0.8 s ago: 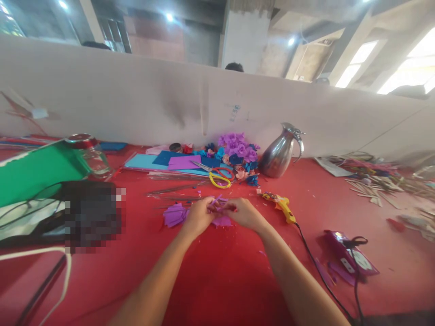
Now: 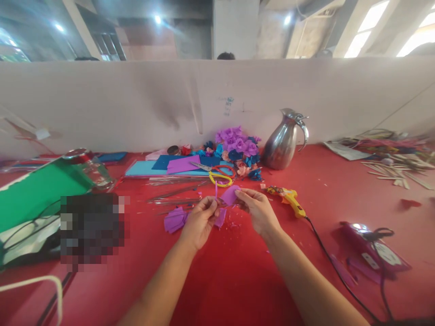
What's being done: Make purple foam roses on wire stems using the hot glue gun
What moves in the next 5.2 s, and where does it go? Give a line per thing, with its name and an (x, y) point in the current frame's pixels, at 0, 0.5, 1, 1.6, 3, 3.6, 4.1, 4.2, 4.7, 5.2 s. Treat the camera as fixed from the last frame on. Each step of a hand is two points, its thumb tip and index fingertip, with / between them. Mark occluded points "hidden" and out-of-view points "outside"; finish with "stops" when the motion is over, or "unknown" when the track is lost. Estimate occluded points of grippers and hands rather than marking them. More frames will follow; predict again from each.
purple foam petal: (230, 196) (228, 196) (227, 198) (227, 198) (229, 204) (229, 199) (217, 190) (215, 189) stops
wire stem with purple tip: (216, 195) (222, 200) hidden hidden (225, 213) (226, 212) (217, 204) stops
left hand: (220, 201)/(217, 204) (225, 206)/(219, 204) (226, 206)/(222, 203) (225, 205)/(222, 205) (228, 211)/(227, 212) (228, 208)/(229, 208) (217, 199)/(218, 200) stops
right hand: (235, 191)/(232, 192) (233, 193)/(229, 195) (231, 194)/(227, 196) (231, 195)/(226, 196) (228, 203)/(228, 205) (230, 201)/(230, 204) (219, 211)/(219, 207) (218, 213)/(221, 204) (221, 210)/(216, 210) (222, 211)/(216, 212)

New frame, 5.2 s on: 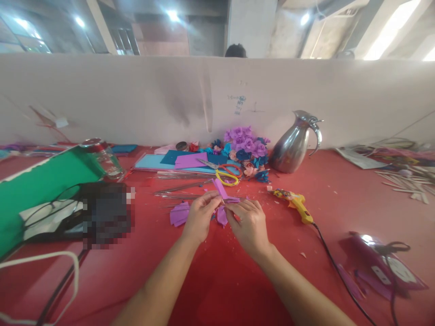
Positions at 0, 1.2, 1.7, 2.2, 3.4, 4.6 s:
purple foam petal: (220, 188) (219, 190) (218, 191) (217, 193) (221, 198) (220, 197)
left hand: (223, 198)/(224, 198) (225, 202)/(222, 206) (225, 204)/(221, 203) (227, 206)/(217, 211) (229, 208)/(223, 211) (227, 208)/(219, 210)
right hand: (228, 208)/(222, 209) (221, 213)/(219, 218) (220, 215)/(219, 221) (220, 215)/(219, 222) (225, 217)/(219, 225) (221, 214)/(218, 222)

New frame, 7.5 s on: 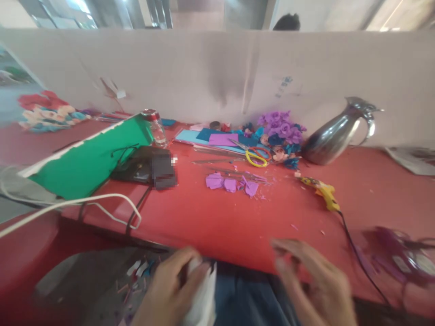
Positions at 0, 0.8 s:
white paper tissue: (203, 294) (253, 241)
left hand: (202, 272)/(189, 283) (220, 229)/(221, 231)
right hand: (279, 260)/(275, 241) (289, 249)/(287, 257)

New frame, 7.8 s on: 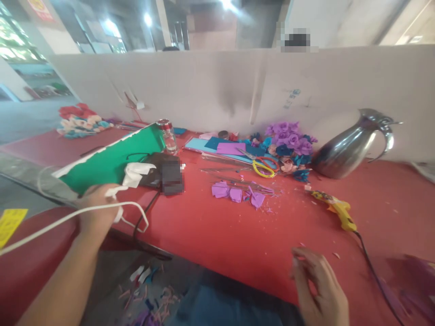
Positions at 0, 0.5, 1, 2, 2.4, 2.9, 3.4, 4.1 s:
purple foam petal: hidden hidden hidden (260, 180) (262, 176) (266, 180) (266, 178) (238, 161)
wire stem with purple tip: hidden hidden hidden (264, 188) (263, 185) (264, 187) (264, 184) (234, 167)
white paper tissue: (116, 201) (133, 176) stops
left hand: (119, 190)/(125, 180) (138, 179)/(135, 172) (190, 258)/(209, 253) (247, 178)/(246, 177) (269, 189)/(266, 189) (267, 189)/(265, 190) (263, 184)/(261, 185) (241, 169)/(236, 172)
right hand: (298, 265)/(294, 255) (292, 258)/(288, 251) (296, 246)/(282, 251) (269, 197)/(266, 200) (262, 193)/(262, 197) (270, 188)/(270, 198) (270, 189)/(271, 194) (264, 199)/(262, 202)

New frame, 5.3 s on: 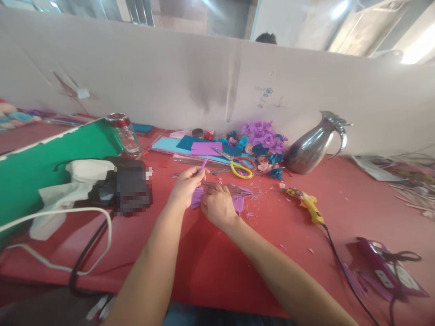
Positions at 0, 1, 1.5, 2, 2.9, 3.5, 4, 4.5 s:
yellow hot glue gun: (309, 203) (309, 203) (309, 203) (309, 203) (309, 203) (309, 203) (319, 196) (314, 230)
purple foam petal: (204, 165) (206, 175) (216, 184) (220, 181) (229, 175) (240, 188) (246, 201) (246, 205)
wire stem with purple tip: (200, 171) (206, 180) (218, 190) (222, 187) (230, 182) (239, 193) hidden hidden
purple foam petal: hidden (219, 195) (243, 196) (233, 191) (250, 184) (255, 189) (253, 192) (252, 192)
left hand: (208, 170)/(208, 173) (223, 178)/(220, 184) (240, 189)/(234, 192) unknown
right hand: (204, 202)/(204, 203) (226, 190)/(224, 189) (247, 192)/(246, 192) (244, 197)/(242, 192) (256, 190)/(251, 188) (278, 201)/(275, 202) (309, 208)/(308, 205) (308, 244)/(307, 253)

